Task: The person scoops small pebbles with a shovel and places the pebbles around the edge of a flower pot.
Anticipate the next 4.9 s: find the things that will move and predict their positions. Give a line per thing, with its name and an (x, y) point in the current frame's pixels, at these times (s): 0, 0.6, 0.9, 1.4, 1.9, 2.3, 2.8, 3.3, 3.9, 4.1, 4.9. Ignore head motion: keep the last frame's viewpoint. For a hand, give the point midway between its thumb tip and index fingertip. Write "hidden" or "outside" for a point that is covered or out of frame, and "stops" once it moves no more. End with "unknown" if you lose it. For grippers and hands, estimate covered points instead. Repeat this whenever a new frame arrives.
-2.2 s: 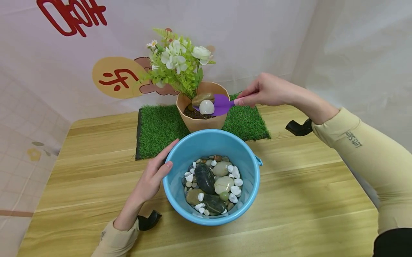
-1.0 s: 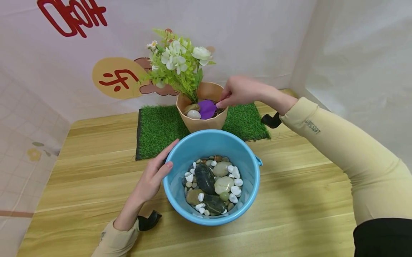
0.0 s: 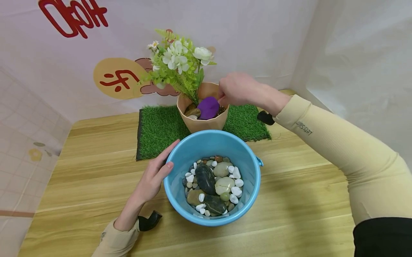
purple shovel with pink handle: (210, 107) (218, 101) (219, 97) (222, 100) (222, 134) (223, 160) (232, 174) (228, 182) (221, 185) (221, 186) (221, 190)
right hand: (229, 99) (237, 96) (242, 97) (249, 103) (244, 134) (248, 158) (258, 166) (247, 175) (239, 178) (239, 179) (236, 182)

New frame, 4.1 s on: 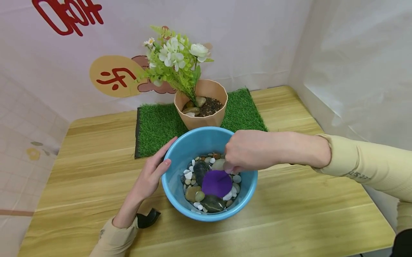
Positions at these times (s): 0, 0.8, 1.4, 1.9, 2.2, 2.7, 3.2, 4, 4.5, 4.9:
purple shovel with pink handle: (218, 182) (218, 186) (203, 180) (213, 182) (216, 184) (217, 185) (214, 188) (210, 171) (220, 134) (228, 107)
dark gray-green oval stone: (213, 203) (209, 204) (197, 202) (204, 201) (204, 201) (204, 201) (202, 203) (188, 184) (197, 139) (207, 107)
right hand: (237, 175) (233, 178) (221, 175) (230, 174) (234, 177) (236, 178) (232, 180) (229, 162) (243, 131) (249, 106)

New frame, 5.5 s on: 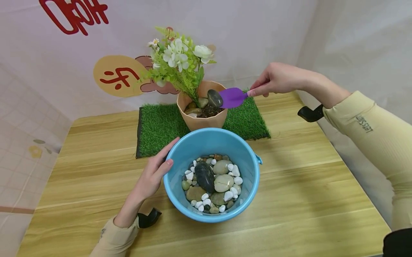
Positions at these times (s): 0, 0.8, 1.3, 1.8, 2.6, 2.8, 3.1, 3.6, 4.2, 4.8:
purple shovel with pink handle: (234, 98) (228, 94) (226, 93) (223, 105) (227, 158) (223, 163) (223, 163) (224, 174) (220, 184) (217, 188)
dark gray-green oval stone: (215, 99) (208, 112) stops
cream oval stone: (223, 183) (223, 183) (223, 183) (223, 183) (223, 183) (223, 183) (223, 183) (220, 195) (213, 201) (206, 201)
right hand: (252, 96) (245, 89) (244, 88) (246, 101) (248, 150) (242, 150) (240, 150) (238, 163) (234, 175) (231, 179)

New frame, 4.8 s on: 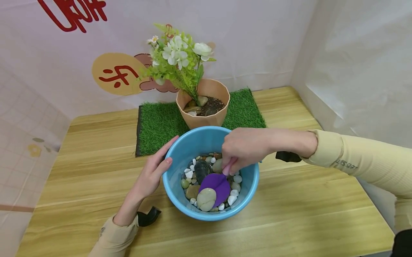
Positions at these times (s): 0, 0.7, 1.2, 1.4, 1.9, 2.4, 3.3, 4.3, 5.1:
purple shovel with pink handle: (218, 186) (212, 174) (226, 138) (233, 120) (237, 99) (234, 93) (236, 84) (224, 116) (224, 157)
cream oval stone: (207, 199) (197, 186) (208, 144) (214, 122) (220, 99) (219, 94) (210, 103) stops
right hand: (231, 177) (231, 164) (248, 134) (254, 118) (253, 97) (249, 91) (254, 79) (248, 111) (248, 147)

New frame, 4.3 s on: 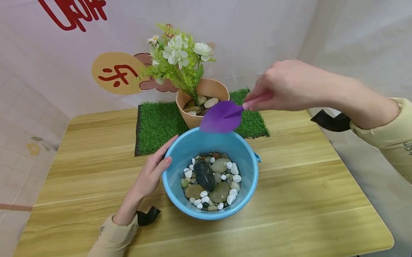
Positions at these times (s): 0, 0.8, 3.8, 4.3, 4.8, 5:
purple shovel with pink handle: (225, 116) (224, 156) (227, 168) (228, 167) (231, 177) (231, 177)
small white pebble: (234, 169) (234, 169) (227, 178) (224, 179) (226, 190) (225, 190)
right hand: (249, 111) (249, 146) (230, 150) (235, 150) (240, 161) (241, 164)

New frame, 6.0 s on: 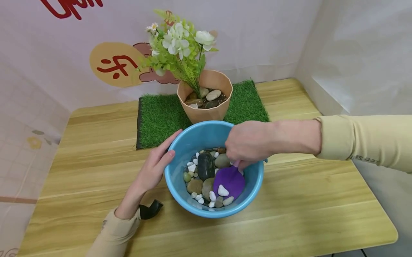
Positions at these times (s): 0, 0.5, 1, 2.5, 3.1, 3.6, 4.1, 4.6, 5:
purple shovel with pink handle: (230, 181) (222, 182) (213, 175) (244, 84) (243, 75) (236, 83) (224, 121) (212, 163) (200, 169)
small white pebble: (223, 191) (209, 197) (196, 189) (225, 86) (218, 103) stops
right hand: (245, 165) (241, 169) (238, 159) (263, 84) (265, 74) (261, 85) (254, 122) (238, 152) (227, 162)

